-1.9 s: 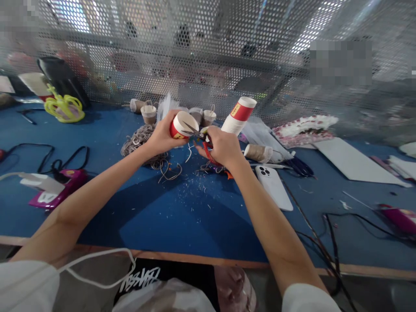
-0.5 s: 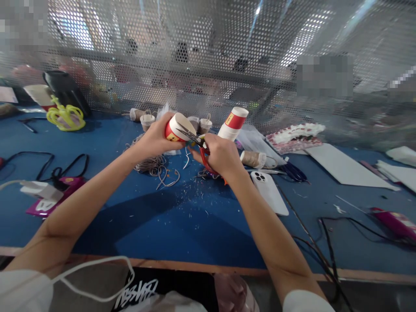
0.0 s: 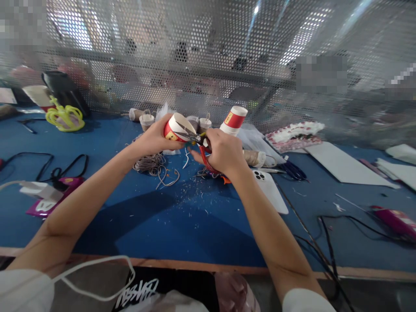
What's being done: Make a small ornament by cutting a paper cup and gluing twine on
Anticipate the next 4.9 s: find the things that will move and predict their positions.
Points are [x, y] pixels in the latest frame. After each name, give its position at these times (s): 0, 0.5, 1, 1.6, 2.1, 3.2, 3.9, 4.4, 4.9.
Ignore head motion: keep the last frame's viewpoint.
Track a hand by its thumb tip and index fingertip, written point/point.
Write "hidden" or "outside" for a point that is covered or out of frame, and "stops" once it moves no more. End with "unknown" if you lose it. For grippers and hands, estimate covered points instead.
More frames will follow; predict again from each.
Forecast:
red-handled scissors: [201, 142] [199, 143] [198, 144] [200, 143] [200, 143] [199, 141] [197, 144] [196, 144] [209, 135]
left hand: [183, 146]/[182, 126] [183, 146]/[181, 125] [184, 145]/[181, 125] [183, 146]/[180, 125] [184, 147]/[181, 126] [182, 146]/[180, 125] [181, 147]/[180, 127] [182, 147]/[179, 128] [184, 139]/[178, 115]
right hand: [192, 147]/[202, 140] [190, 146]/[201, 140] [194, 145]/[200, 144] [190, 147]/[202, 140] [187, 151]/[201, 139] [190, 148]/[199, 139] [188, 148]/[198, 142] [198, 144]/[199, 143] [202, 138]/[211, 134]

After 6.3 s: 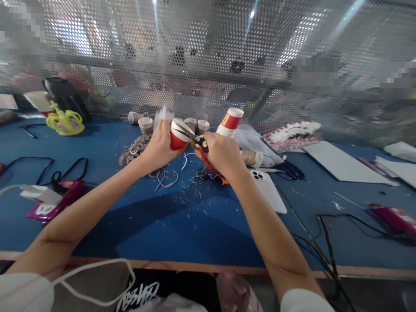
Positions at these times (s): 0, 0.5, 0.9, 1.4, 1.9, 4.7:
red and white paper cup: [180, 134] [181, 136] [180, 135] [178, 134] [179, 136] [173, 174]
left hand: [183, 148]/[178, 125] [184, 148]/[178, 125] [183, 147]/[177, 125] [183, 147]/[177, 123] [183, 146]/[179, 124] [194, 174]/[196, 172]

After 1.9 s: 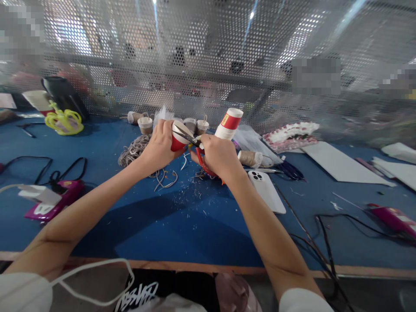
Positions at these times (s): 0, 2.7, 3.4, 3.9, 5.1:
red and white paper cup: [179, 136] [172, 174] [171, 176] [175, 151] [166, 153]
red-handled scissors: [197, 144] hidden hidden [205, 139] [200, 143]
left hand: [183, 146]/[178, 124] [193, 174]/[196, 172] [192, 177]/[195, 174] [187, 157]/[194, 150] [179, 160]/[188, 149]

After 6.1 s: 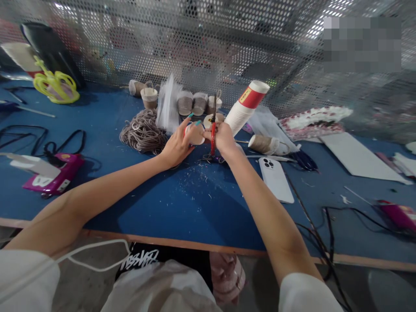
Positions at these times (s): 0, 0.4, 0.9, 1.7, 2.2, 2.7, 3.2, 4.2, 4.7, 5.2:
red and white paper cup: [193, 133] [183, 130] [179, 125] [183, 129] [182, 128] [183, 130] [184, 130] [187, 132] stops
red-handled scissors: [214, 125] [225, 117] [211, 123] [204, 131] [204, 131] [204, 131] [202, 131] [209, 128] [208, 130] [207, 132]
left hand: [191, 143]/[196, 125] [186, 131]/[178, 118] [186, 135]/[175, 114] [190, 137]/[181, 118] [190, 137]/[180, 117] [189, 138]/[180, 118] [190, 138]/[182, 119] [191, 143]/[186, 121] [192, 143]/[188, 123] [192, 146]/[188, 124]
right hand: [198, 125]/[206, 131] [203, 110]/[208, 122] [204, 124]/[210, 131] [206, 134]/[208, 133] [206, 132]/[207, 133] [204, 135]/[209, 129] [210, 132]/[208, 130] [206, 129]/[213, 126] [209, 132]/[212, 128] [212, 134]/[211, 132]

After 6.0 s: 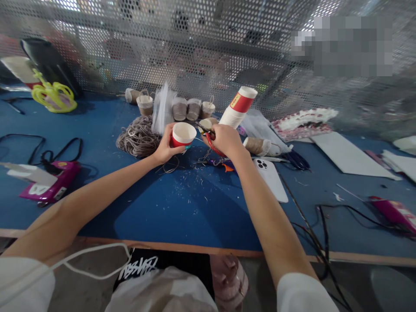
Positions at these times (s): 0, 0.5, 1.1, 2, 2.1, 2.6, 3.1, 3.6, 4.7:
red-handled scissors: [207, 133] [203, 135] [203, 136] [202, 138] [202, 138] [202, 138] [200, 138] [200, 138] hidden

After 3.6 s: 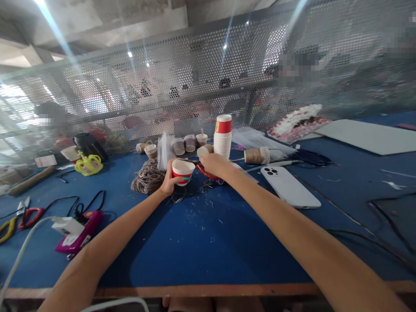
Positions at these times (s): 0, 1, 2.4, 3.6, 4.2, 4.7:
red-handled scissors: [199, 166] hidden hidden [207, 157] [200, 160] [201, 161]
left hand: [183, 178]/[179, 161] [182, 180]/[182, 162] [184, 183]/[188, 169] [190, 175]/[180, 162] [189, 173]/[182, 156] [188, 175]/[183, 157]

